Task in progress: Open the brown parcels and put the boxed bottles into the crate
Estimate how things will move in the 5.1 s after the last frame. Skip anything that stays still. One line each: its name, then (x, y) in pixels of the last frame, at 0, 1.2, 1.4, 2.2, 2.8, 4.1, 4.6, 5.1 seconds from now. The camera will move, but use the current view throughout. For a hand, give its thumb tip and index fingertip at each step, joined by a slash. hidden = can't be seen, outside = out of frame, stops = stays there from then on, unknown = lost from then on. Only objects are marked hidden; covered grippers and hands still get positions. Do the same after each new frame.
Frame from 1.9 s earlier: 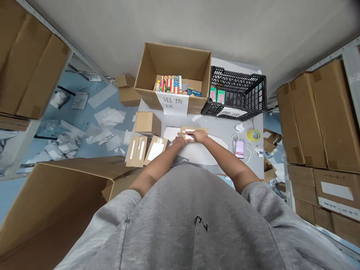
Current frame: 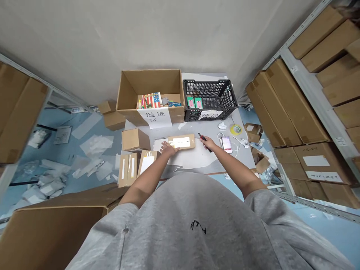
red and black utility knife: (205, 142) (193, 148) (194, 149) (197, 136) (201, 147) (199, 142) (195, 144) (199, 139)
left hand: (179, 148)/(167, 142) (191, 139)/(189, 134) (191, 140)/(188, 133) (193, 148)/(190, 141) (194, 147)/(191, 141) (188, 146)/(185, 134) (175, 138)/(167, 139) (185, 147)/(180, 140)
right hand: (201, 140)/(201, 138) (194, 142)/(192, 145) (194, 143)/(193, 146) (192, 138)/(195, 138) (200, 144)/(198, 141) (198, 145)/(198, 142) (188, 153)/(195, 142) (191, 145)/(197, 140)

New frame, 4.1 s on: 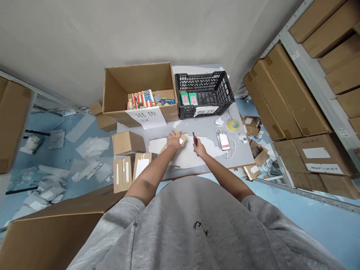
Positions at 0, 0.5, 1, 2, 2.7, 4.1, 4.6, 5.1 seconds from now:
red and black utility knife: (195, 141) (192, 143) (195, 138) (191, 151) (188, 149) (191, 136) (196, 150) (195, 152)
left hand: (184, 145)/(180, 132) (170, 137)/(162, 139) (181, 146)/(176, 140) (186, 144)/(185, 136) (185, 141)/(183, 134) (189, 152)/(185, 145) (190, 152)/(186, 146) (189, 153)/(187, 147)
right hand: (194, 144)/(194, 140) (184, 152)/(192, 141) (187, 144)/(193, 138) (191, 146)/(190, 149) (188, 145)/(187, 146) (187, 140)/(191, 139) (195, 150)/(194, 144) (194, 154)/(193, 148)

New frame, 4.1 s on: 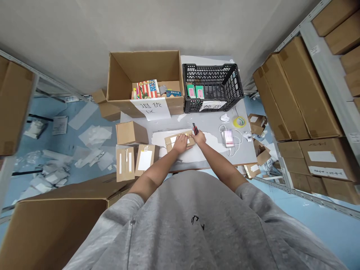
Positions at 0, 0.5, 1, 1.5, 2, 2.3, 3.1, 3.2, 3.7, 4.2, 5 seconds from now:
red and black utility knife: (195, 130) (199, 145) (198, 147) (199, 136) (197, 135) (197, 135) (202, 140) stops
left hand: (192, 146)/(188, 139) (193, 147)/(189, 140) (192, 147)/(190, 142) (184, 148)/(179, 140) (180, 151)/(178, 135) (181, 148)/(178, 134) (173, 146)/(169, 136) (174, 148)/(169, 136) (174, 148)/(167, 138) (168, 133)/(169, 135) (176, 139)/(172, 130)
right hand: (190, 135)/(195, 134) (199, 145)/(197, 139) (198, 149)/(197, 143) (201, 139)/(201, 132) (199, 141)/(198, 134) (195, 137)/(192, 134) (192, 147)/(188, 145) (193, 149)/(187, 144) (189, 148)/(192, 139) (188, 143)/(194, 132) (200, 135)/(202, 132)

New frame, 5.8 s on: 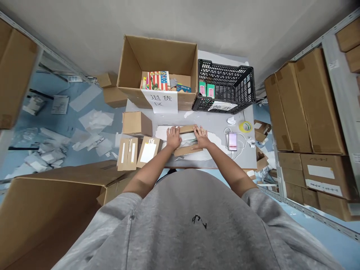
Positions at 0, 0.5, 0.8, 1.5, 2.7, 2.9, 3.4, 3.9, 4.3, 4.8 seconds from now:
green and pink product box: hidden hidden hidden hidden hidden hidden (195, 139) (192, 137) (192, 135) (196, 130)
left hand: (181, 138)/(180, 127) (168, 136)/(168, 133) (170, 133)/(167, 130) (174, 134)/(169, 126) (192, 139)/(195, 136) (193, 138)/(194, 136) (194, 140)/(194, 136) (187, 144)/(187, 133) (182, 142)/(184, 138) unknown
right hand: (190, 149)/(194, 128) (191, 149)/(194, 129) (192, 149)/(194, 129) (190, 146)/(194, 128) (198, 142)/(201, 130) (198, 142)/(201, 129) (198, 141)/(199, 129) (193, 140)/(196, 130) (194, 140)/(195, 131) (198, 132)/(203, 123)

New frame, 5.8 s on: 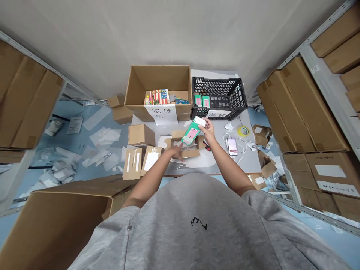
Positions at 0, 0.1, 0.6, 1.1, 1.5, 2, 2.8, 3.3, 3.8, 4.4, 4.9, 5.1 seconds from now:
green and pink product box: (193, 131) (193, 133) (188, 132) (185, 137) (186, 137) (187, 136) (186, 133) (187, 133) (188, 136) (187, 132) stops
left hand: (182, 162)/(182, 145) (181, 157)/(181, 142) (191, 133)/(186, 124) (183, 123)/(184, 120) (183, 124)/(184, 121) (184, 127)/(184, 124) (174, 124)/(175, 119) (180, 129)/(181, 128) (184, 139)/(183, 135) (180, 128)/(178, 126) (177, 124)/(175, 125) (174, 122)/(174, 123)
right hand: (199, 126)/(202, 119) (197, 126)/(201, 118) (190, 127)/(191, 117) (186, 134)/(185, 124) (184, 138)/(185, 126) (184, 140)/(189, 131) (187, 141)/(189, 128) (190, 140)/(189, 124) (193, 144)/(186, 129) (191, 141)/(188, 126) stops

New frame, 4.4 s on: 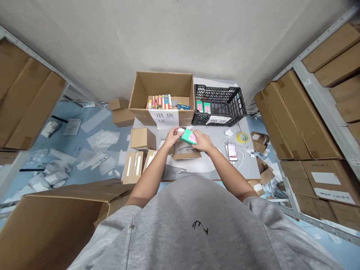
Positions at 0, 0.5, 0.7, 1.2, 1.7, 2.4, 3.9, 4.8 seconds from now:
green and pink product box: (189, 137) (188, 136) (189, 136) (196, 131) stops
pale blue bottle: (180, 131) (178, 128) (177, 128) (171, 131) (179, 136) stops
left hand: (183, 132)/(181, 130) (180, 128)/(177, 129) (177, 126)/(176, 127) (162, 120)/(172, 122) (175, 127)/(182, 127) (177, 129)/(183, 131) (178, 130)/(176, 126) (176, 129)/(179, 128)
right hand: (193, 145)/(190, 130) (190, 144)/(191, 131) (191, 143)/(192, 131) (196, 138)/(200, 127) stops

